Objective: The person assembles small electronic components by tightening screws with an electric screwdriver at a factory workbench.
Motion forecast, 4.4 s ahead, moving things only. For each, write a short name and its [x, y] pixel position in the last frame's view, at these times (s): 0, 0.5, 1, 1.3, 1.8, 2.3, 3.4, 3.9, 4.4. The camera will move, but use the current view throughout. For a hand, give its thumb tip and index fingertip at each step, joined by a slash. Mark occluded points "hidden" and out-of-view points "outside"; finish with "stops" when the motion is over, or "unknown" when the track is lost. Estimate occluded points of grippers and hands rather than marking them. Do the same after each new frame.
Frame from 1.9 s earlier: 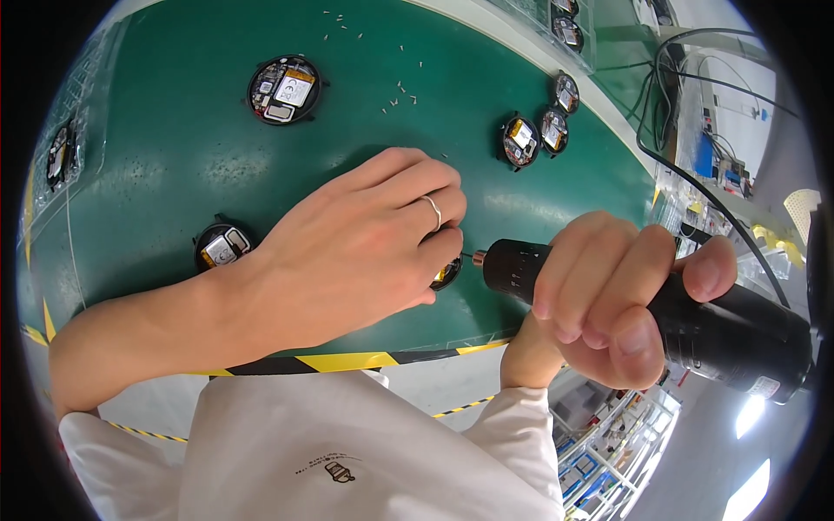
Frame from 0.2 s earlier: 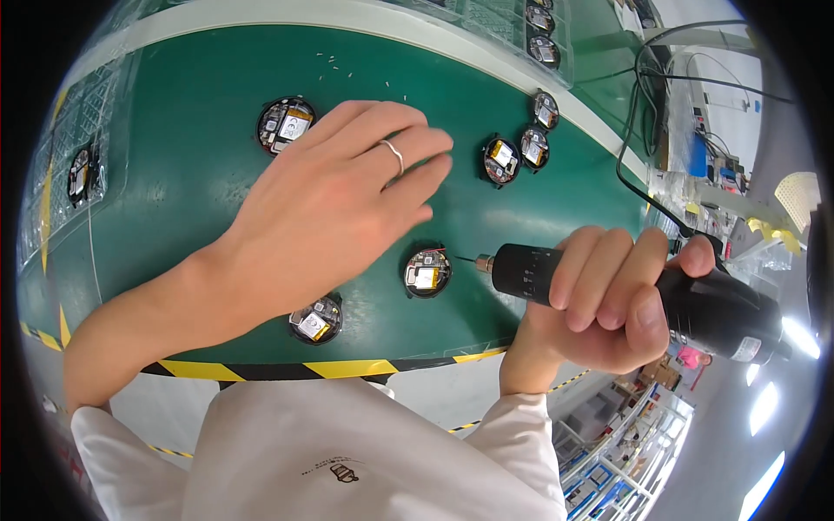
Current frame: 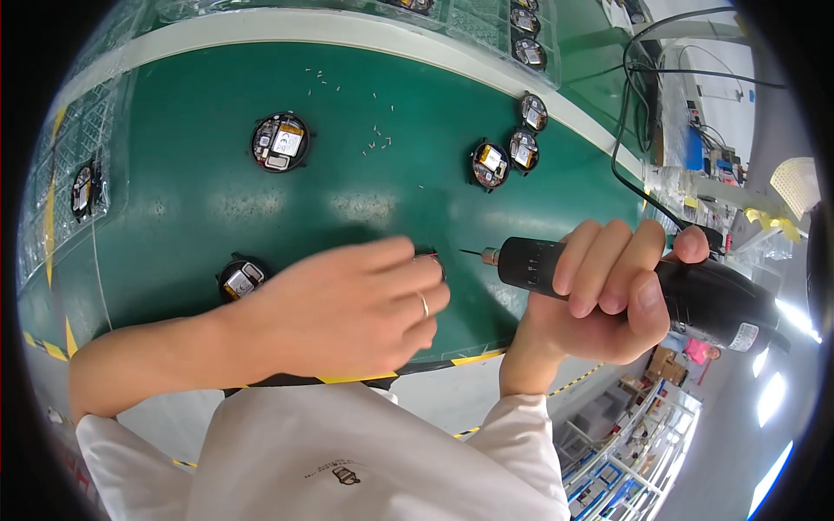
black electric screwdriver: [625, 284] [637, 282] [662, 287] [657, 277] [679, 292] [686, 282] hidden hidden hidden
round black watch module: [427, 264] [523, 207] [523, 207] [523, 207] [500, 259] [475, 309] hidden hidden hidden
round black watch module: [280, 141] [280, 141] [414, 277] [446, 242] [399, 209] [399, 209] hidden hidden hidden
left hand: [395, 328]/[397, 311] [311, 270]/[310, 175] [351, 365]/[381, 319] [392, 356]/[424, 288] [487, 240]/[513, 222] [423, 327]/[459, 291] [467, 315]/[470, 286] [452, 310]/[461, 276] [468, 311]/[463, 284]
right hand: [649, 287]/[698, 231] [655, 283]/[696, 234] [702, 287]/[729, 265] [691, 272]/[723, 244] [711, 285]/[730, 272] [692, 251]/[714, 227] unknown

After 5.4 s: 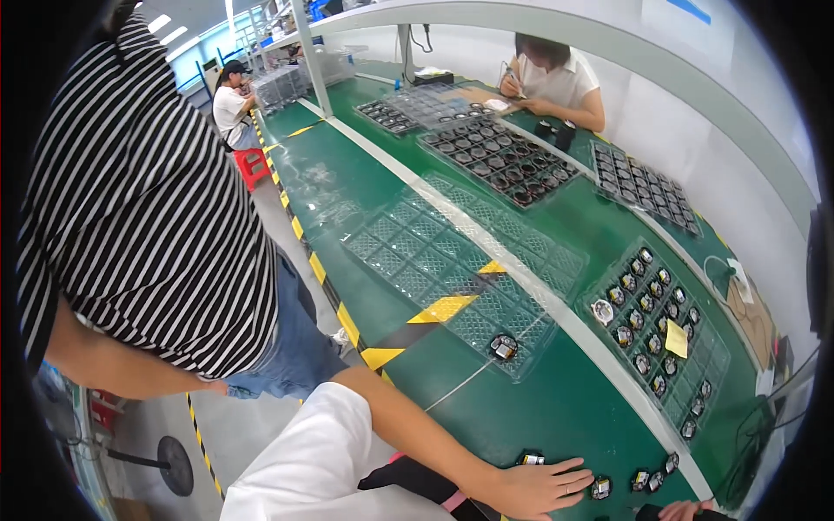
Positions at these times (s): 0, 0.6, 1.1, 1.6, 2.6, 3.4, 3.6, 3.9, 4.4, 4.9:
black electric screwdriver: [684, 516] [636, 505] [678, 481] [681, 496] [659, 499] stops
round black watch module: [599, 487] [596, 489] hidden hidden [645, 498] stops
left hand: [550, 518]/[574, 497] [537, 518]/[572, 498] [547, 510]/[575, 490] [555, 507]/[584, 480] [554, 503]/[580, 483] [554, 503]/[580, 482] [554, 503]/[579, 482] [553, 502]/[580, 482] [569, 489]/[578, 483] [549, 505]/[598, 477]
right hand: [694, 504]/[705, 497] outside/[617, 506] [682, 486]/[684, 466] [662, 492]/[677, 480] [642, 493]/[664, 482] [636, 494]/[658, 489] [621, 497]/[651, 493] [637, 490]/[658, 490] [650, 505]/[671, 487] [641, 504]/[669, 489]

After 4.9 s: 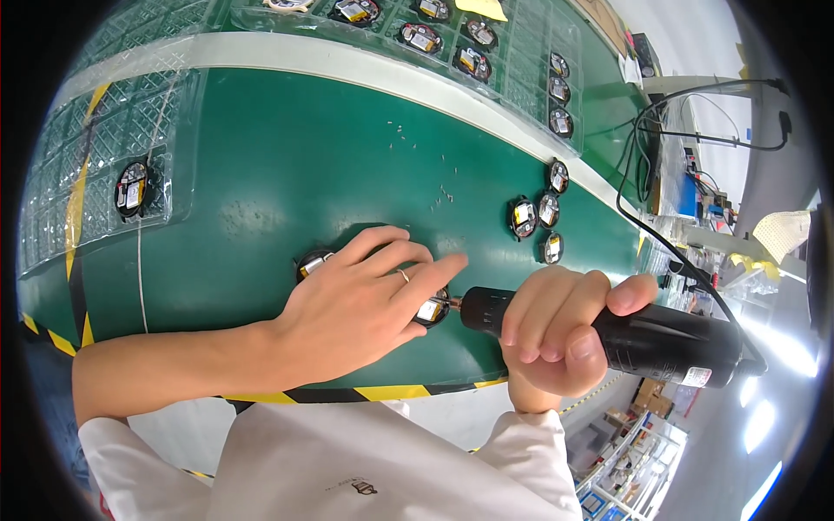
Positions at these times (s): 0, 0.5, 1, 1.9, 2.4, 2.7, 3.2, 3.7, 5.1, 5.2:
black electric screwdriver: [606, 331] [591, 332] [584, 356] [614, 331] [613, 335] [607, 343] [602, 343] [648, 331] [597, 347] [597, 347]
round black watch module: [430, 306] [432, 316] [430, 315] [429, 315] [434, 315] [435, 316] [439, 316] [541, 321] stops
left hand: [412, 332]/[455, 264] [414, 338]/[452, 282] [418, 336]/[451, 282] [417, 299]/[423, 284] [415, 340]/[426, 306] [408, 344]/[425, 311] [410, 335]/[417, 307] [411, 344]/[437, 308] [408, 341]/[442, 288] [408, 341]/[441, 288]
right hand: [585, 349]/[626, 292] [545, 347]/[601, 295] [487, 357]/[563, 335] [607, 349]/[657, 273] [530, 343]/[582, 295] [523, 356]/[576, 305] [520, 350]/[579, 304] [651, 335]/[696, 288] [513, 355]/[591, 317] [513, 355]/[588, 319]

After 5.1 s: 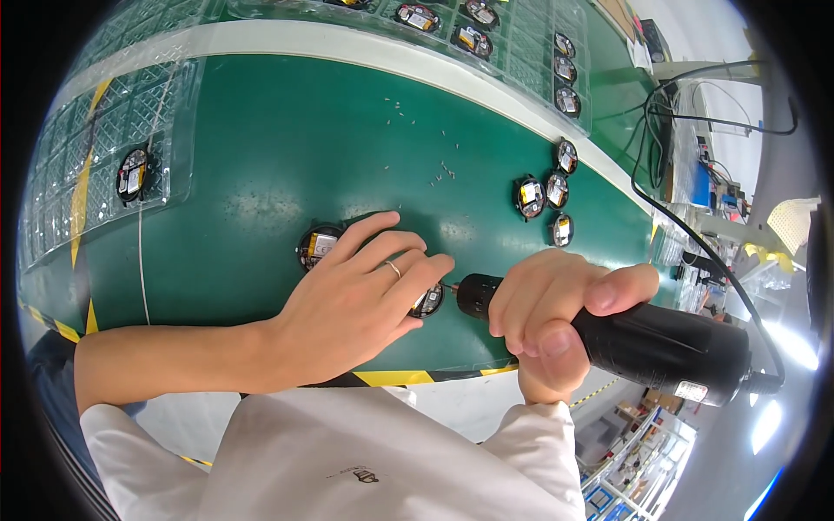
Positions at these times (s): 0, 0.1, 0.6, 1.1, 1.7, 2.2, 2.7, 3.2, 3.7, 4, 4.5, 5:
black electric screwdriver: [606, 330] [606, 330] [610, 340] [623, 330] hidden hidden [647, 226] [623, 249] [600, 269] [601, 287] [594, 276] [620, 266]
round black watch module: [422, 296] [421, 296] [422, 298] hidden hidden hidden hidden hidden [425, 288] [421, 286] [421, 309] [422, 410]
left hand: [411, 325]/[444, 269] [410, 325]/[444, 269] [411, 323]/[441, 275] [441, 317]/[437, 296] [442, 278]/[433, 267] [449, 306]/[455, 279] [445, 330]/[436, 301] [450, 337]/[441, 308] [421, 314]/[428, 280] [417, 314]/[426, 279] [467, 463]/[540, 435] outside
right hand: [515, 338]/[600, 296] [515, 338]/[596, 298] [517, 338]/[584, 316] [608, 345]/[635, 292] [548, 259]/[557, 259] [522, 284]/[536, 267] [576, 271]/[595, 202] [544, 231]/[539, 199] [542, 259]/[575, 209] [538, 283]/[575, 222] [535, 271]/[568, 221] [577, 259]/[598, 199]

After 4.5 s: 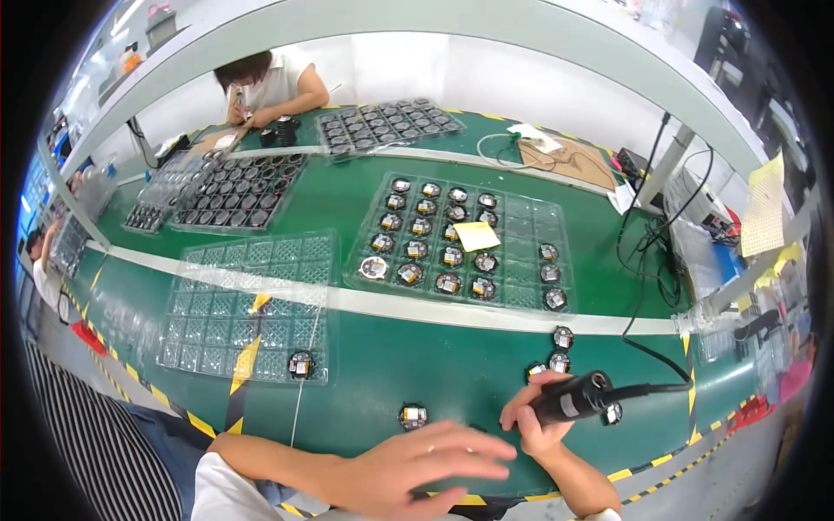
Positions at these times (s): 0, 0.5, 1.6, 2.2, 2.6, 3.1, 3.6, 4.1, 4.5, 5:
black electric screwdriver: [563, 401] [567, 388] [575, 419] [558, 415] [553, 424] [556, 422] [570, 417] [587, 411] [589, 409] [567, 411]
round black watch module: [453, 432] [423, 423] [466, 431] [467, 431] [469, 432] [469, 434] [469, 431] [472, 432] [475, 434] [466, 443]
left hand: [466, 494]/[499, 472] outside [470, 458]/[477, 419] [472, 456]/[483, 422] [470, 458]/[482, 423] [471, 455]/[483, 421] [474, 435]/[478, 424] [462, 423]/[468, 405] [461, 454]/[472, 429] [449, 461]/[459, 436]
right hand: [518, 408]/[539, 376] [533, 393]/[551, 357] [525, 422]/[554, 394] [512, 418]/[542, 387] [507, 424]/[540, 402] [519, 422]/[552, 402] [552, 414]/[586, 371] [544, 404]/[579, 368] [538, 403]/[560, 375] [523, 414]/[544, 381]

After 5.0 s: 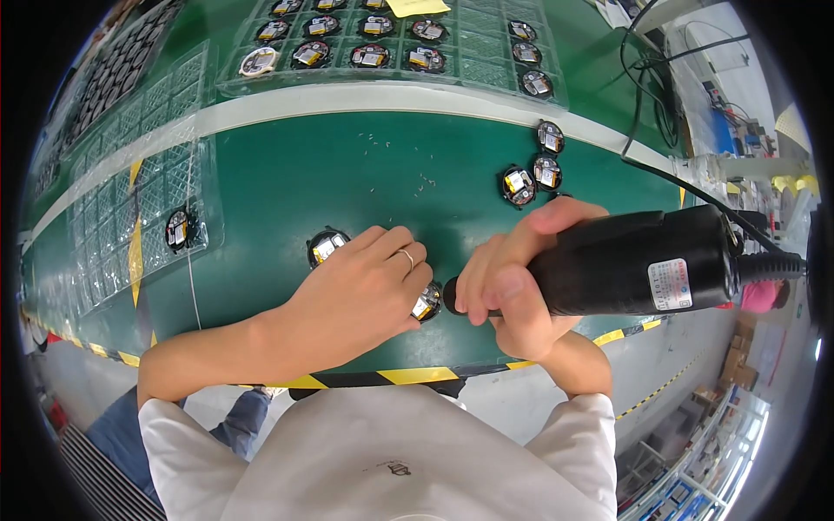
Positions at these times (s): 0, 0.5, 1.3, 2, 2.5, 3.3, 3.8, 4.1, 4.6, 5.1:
black electric screwdriver: [597, 270] [607, 268] [704, 248] [667, 238] [593, 310] [574, 289] [570, 291] [567, 302] [577, 297] [594, 284]
round black watch module: [422, 301] [434, 303] [536, 248] [539, 235] [540, 225] stops
round black watch module: [328, 249] [328, 249] [328, 249] [416, 327] [434, 290] stops
left hand: [404, 327]/[411, 289] [400, 330]/[404, 291] [508, 277]/[531, 249] [402, 348]/[410, 331] [424, 324]/[458, 252] [426, 320]/[454, 265] [426, 322]/[453, 271] [429, 321]/[453, 271] [426, 320]/[449, 271] [432, 292]/[449, 243]
right hand: [517, 266]/[553, 205] [527, 262]/[561, 194] [722, 228]/[741, 196] [657, 211]/[680, 161] [501, 335]/[569, 261] [510, 293]/[577, 236] [512, 294]/[579, 240] [500, 301]/[579, 251] [529, 306]/[601, 252] [566, 277]/[618, 205]

